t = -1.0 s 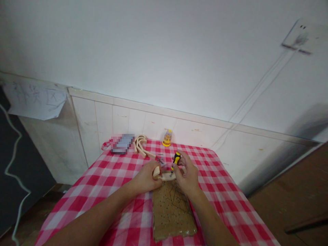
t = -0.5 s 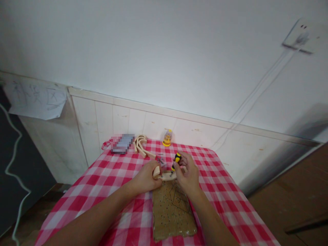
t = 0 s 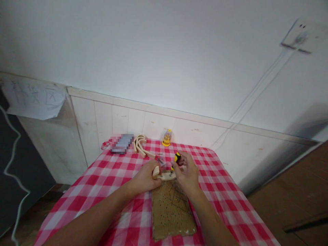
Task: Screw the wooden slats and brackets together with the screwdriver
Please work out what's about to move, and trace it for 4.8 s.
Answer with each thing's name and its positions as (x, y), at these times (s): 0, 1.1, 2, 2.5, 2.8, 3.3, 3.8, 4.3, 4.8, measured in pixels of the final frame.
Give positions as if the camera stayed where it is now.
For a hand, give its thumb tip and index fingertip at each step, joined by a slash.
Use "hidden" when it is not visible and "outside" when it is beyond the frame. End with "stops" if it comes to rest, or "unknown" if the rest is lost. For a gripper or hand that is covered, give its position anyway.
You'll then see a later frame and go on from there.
yellow and black screwdriver: (176, 161) (176, 161) (176, 162) (175, 162) (176, 162) (175, 161) (167, 162) stops
right hand: (173, 160)/(177, 152) (175, 161)/(177, 153) (174, 161)/(178, 154) (174, 162)/(177, 153) (173, 161)/(177, 153) (173, 161)/(178, 152) (165, 164)/(168, 153) stops

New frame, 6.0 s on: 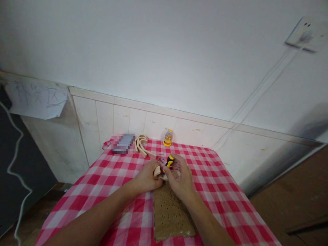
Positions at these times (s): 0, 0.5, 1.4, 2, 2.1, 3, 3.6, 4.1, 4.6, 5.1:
yellow and black screwdriver: (169, 163) (169, 163) (168, 163) (168, 163) (168, 163) (181, 159) (177, 161) stops
right hand: (167, 166)/(170, 154) (168, 166)/(171, 154) (167, 166)/(167, 154) (167, 167)/(167, 154) (167, 167)/(167, 154) (177, 161)/(183, 149) (175, 162)/(177, 150) (176, 163)/(177, 152) (176, 161)/(180, 153) (177, 162)/(179, 154)

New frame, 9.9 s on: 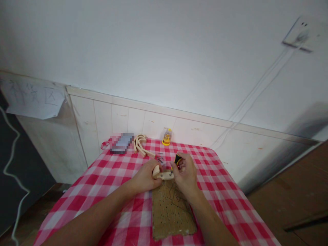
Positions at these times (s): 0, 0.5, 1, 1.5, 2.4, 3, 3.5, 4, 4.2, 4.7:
yellow and black screwdriver: (177, 162) (181, 160) (177, 160) (170, 162) (165, 163) (167, 163) stops
right hand: (174, 161)/(177, 153) (177, 159)/(183, 152) (174, 161)/(179, 152) (167, 164)/(171, 153) (166, 166)/(165, 155) (165, 165)/(166, 154) stops

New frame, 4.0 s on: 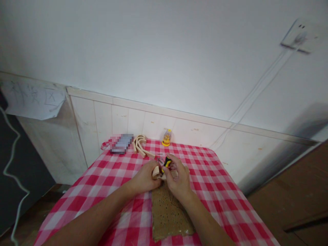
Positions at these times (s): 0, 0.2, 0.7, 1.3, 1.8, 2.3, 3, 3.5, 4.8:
yellow and black screwdriver: (167, 164) (167, 164) (168, 163) (167, 164) (166, 164) (167, 164) (179, 160) (176, 161) (176, 160)
right hand: (166, 167)/(166, 155) (166, 166)/(167, 154) (165, 165)/(168, 154) (167, 168)/(167, 155) (166, 168)/(167, 154) (166, 167)/(167, 154) (176, 161)/(181, 150) (175, 162)/(176, 149) (174, 163)/(176, 149)

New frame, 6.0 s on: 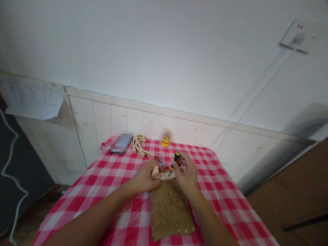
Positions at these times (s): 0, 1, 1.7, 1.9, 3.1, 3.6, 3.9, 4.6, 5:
yellow and black screwdriver: (175, 161) (175, 161) (175, 161) (176, 162) (175, 161) (175, 161) (175, 161) (166, 161) (166, 161)
right hand: (175, 160)/(175, 150) (175, 160)/(176, 152) (173, 159)/(177, 154) (173, 160)/(176, 153) (172, 160)/(175, 153) (172, 160)/(176, 153) (171, 161)/(176, 152) (165, 164)/(168, 151) (165, 164)/(167, 152)

